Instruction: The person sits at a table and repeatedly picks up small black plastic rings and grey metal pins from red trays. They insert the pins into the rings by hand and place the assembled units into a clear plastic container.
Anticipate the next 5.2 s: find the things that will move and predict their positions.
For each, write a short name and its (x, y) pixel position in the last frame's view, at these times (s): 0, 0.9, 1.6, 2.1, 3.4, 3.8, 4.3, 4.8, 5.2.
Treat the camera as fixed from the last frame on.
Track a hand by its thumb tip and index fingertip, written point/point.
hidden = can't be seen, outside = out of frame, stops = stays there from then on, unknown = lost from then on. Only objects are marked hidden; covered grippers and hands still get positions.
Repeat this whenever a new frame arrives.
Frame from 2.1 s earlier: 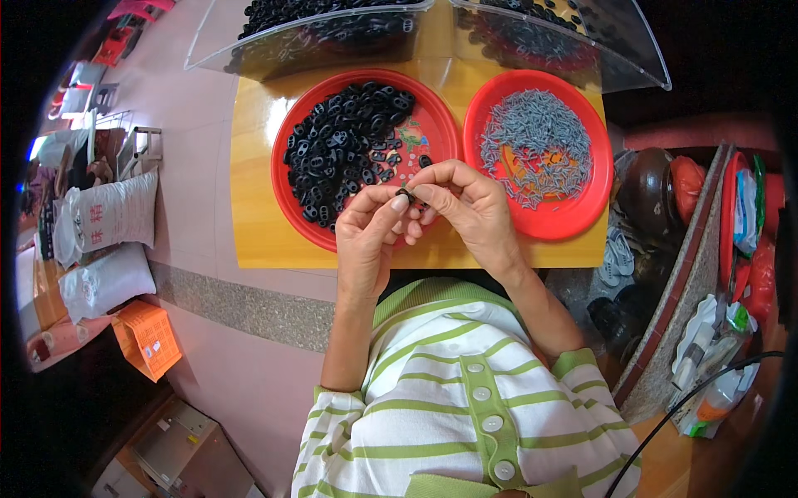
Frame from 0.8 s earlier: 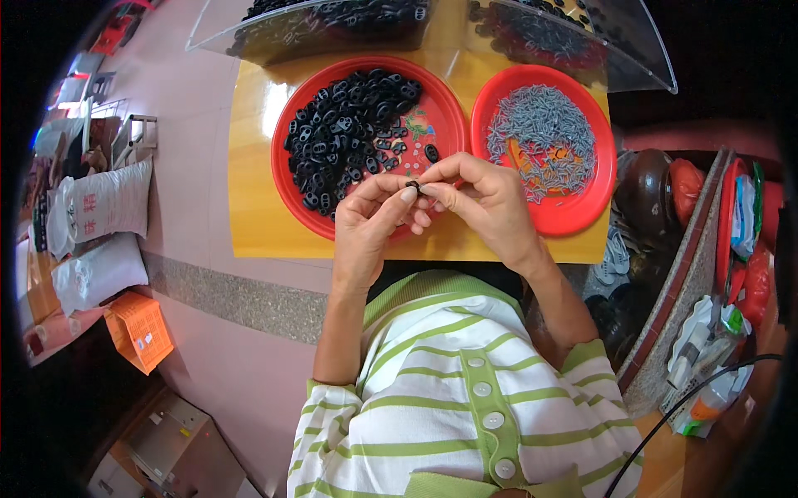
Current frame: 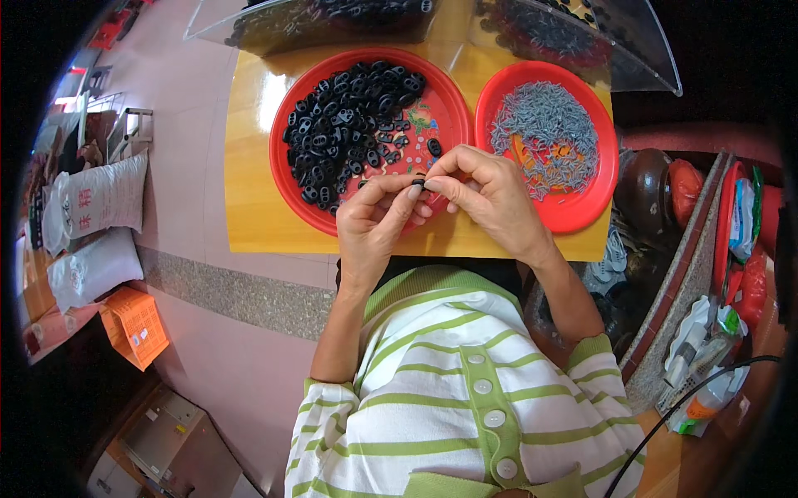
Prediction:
small black plastic ring: (418, 183) (406, 174) (416, 177) (409, 170) (421, 160) (423, 161) (432, 164) (432, 167) (446, 193)
black oval plastic piece: (434, 147) (434, 147) (434, 147) (438, 145) (435, 157) (434, 157) (434, 164) (434, 168) (447, 193)
left hand: (415, 190)/(419, 180) (399, 182)/(407, 174) (411, 184)/(418, 178) (403, 175)/(409, 170) (416, 164)/(422, 162) (419, 166)/(425, 163) (422, 169)/(431, 170) (408, 170)/(418, 159) (437, 201)/(436, 183)
right hand: (434, 183)/(437, 182) (431, 178)/(432, 169) (448, 167)/(451, 160) (446, 145)/(432, 131) (452, 157)/(444, 144) (450, 161)/(443, 150) (445, 175)/(444, 157) (439, 183)/(443, 157) (450, 206)/(450, 186)

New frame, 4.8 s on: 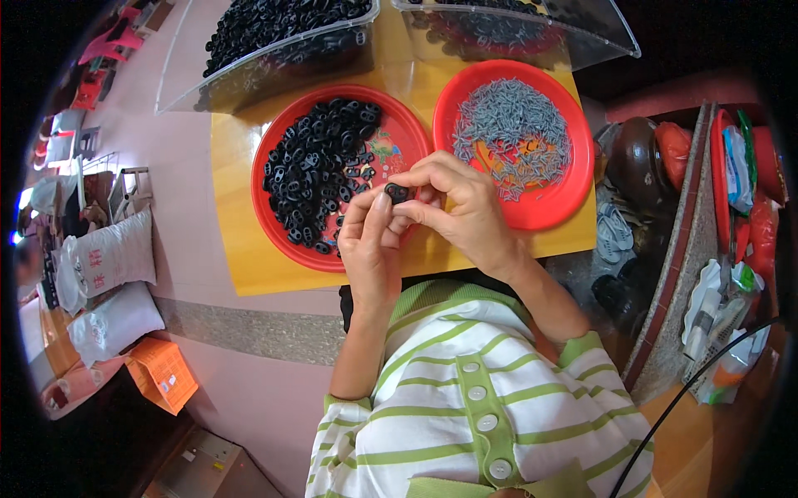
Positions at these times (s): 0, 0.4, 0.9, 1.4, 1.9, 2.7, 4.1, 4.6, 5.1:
small black plastic ring: (395, 193) (412, 215) (474, 60) hidden hidden hidden hidden hidden hidden
black oval plastic piece: (398, 193) (413, 215) (473, 59) hidden hidden hidden hidden hidden hidden
small black plastic ring: hidden hidden hidden (370, 158) (383, 196) (405, 261) (473, 267) (447, 305) (448, 311)
left hand: (375, 200)/(383, 188) (406, 224)/(401, 208) (370, 180)/(361, 159) (366, 169)/(362, 163) (368, 181)/(360, 174) (405, 267)/(398, 264) (470, 276)/(462, 270) (446, 312)/(439, 309) (464, 311)/(463, 292)
right hand: (404, 207)/(403, 182) (417, 227)/(415, 208) (487, 78)/(484, 54) (528, 60)/(526, 44) (478, 169)/(482, 162) (492, 171)/(496, 166) (517, 169)/(510, 156) (520, 158)/(516, 153) (538, 165)/(535, 156)

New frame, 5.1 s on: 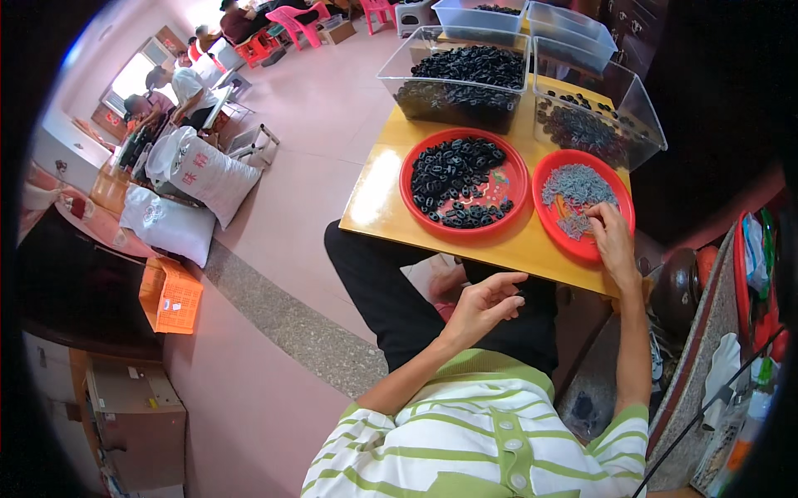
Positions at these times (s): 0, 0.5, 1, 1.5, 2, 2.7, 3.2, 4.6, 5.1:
left hand: (520, 299)/(523, 286) (501, 305)/(505, 299) (495, 299)/(500, 294) (555, 243)/(565, 236) (560, 232)/(560, 211) (491, 244)/(498, 224) (479, 238)/(484, 222) (575, 234)/(573, 228) (574, 234)/(578, 220)
right hand: (595, 218)/(594, 212) (589, 215)/(586, 211) (589, 201)/(585, 198) (580, 210)/(579, 206) (578, 218)/(581, 214) (556, 216)/(556, 212) (554, 232)/(551, 220) (588, 236)/(589, 230) (587, 229)/(587, 224)

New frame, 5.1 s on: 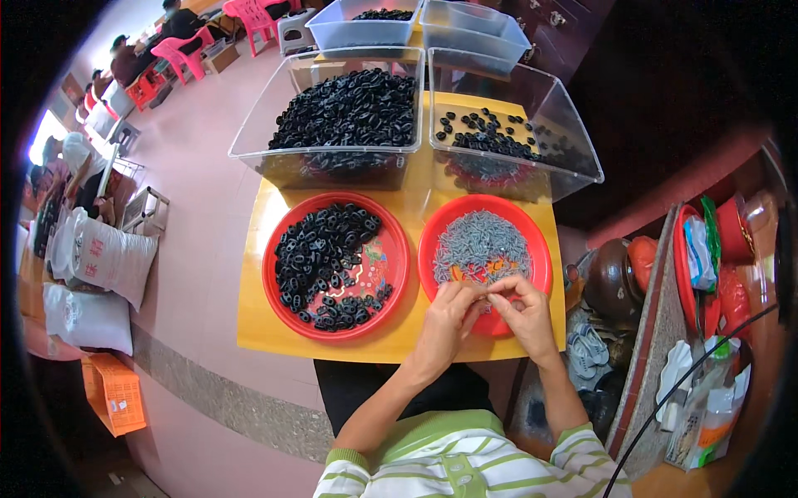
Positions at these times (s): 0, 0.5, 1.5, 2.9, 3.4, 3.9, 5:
small black plastic ring: hidden hidden hidden (419, 315) (421, 320) (418, 318) (393, 326)
grey metal pin: hidden hidden hidden (426, 313) (428, 321) (426, 318) (399, 324)
left hand: (479, 306)/(482, 291) (487, 308)/(485, 305) (469, 313)/(462, 304) (413, 320)/(422, 313) (415, 324)/(422, 318) (412, 322)/(419, 318) (389, 330)/(394, 322)
right hand: (494, 298)/(494, 291) (507, 298)/(502, 291) (457, 313)/(455, 299) (439, 314)/(436, 308) (439, 319)/(436, 314) (437, 318)/(434, 314) (407, 311)/(405, 305)

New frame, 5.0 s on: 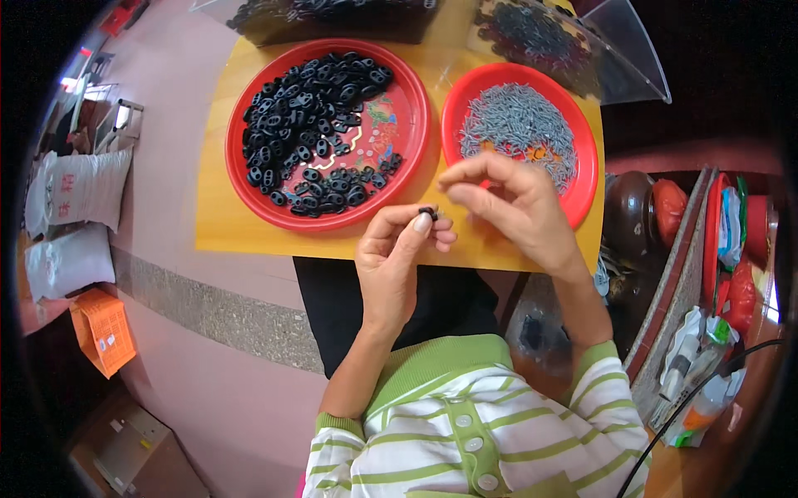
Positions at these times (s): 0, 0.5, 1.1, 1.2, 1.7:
small black plastic ring: (428, 213) (416, 229) (397, 210) (400, 202) (426, 195)
grey metal pin: (436, 210) (425, 225) (430, 211) (431, 209) (436, 196)
black oval plastic piece: hidden (345, 96) (417, 149) (432, 168) (452, 189)
left hand: (422, 217)/(429, 207) (408, 235)/(416, 224) (389, 218)/(395, 205) (392, 212)/(398, 198) (420, 205)/(426, 190)
right hand: (455, 192)/(449, 184) (354, 100)/(348, 86) (425, 158)/(420, 144) (440, 176)/(434, 161) (467, 191)/(457, 175)

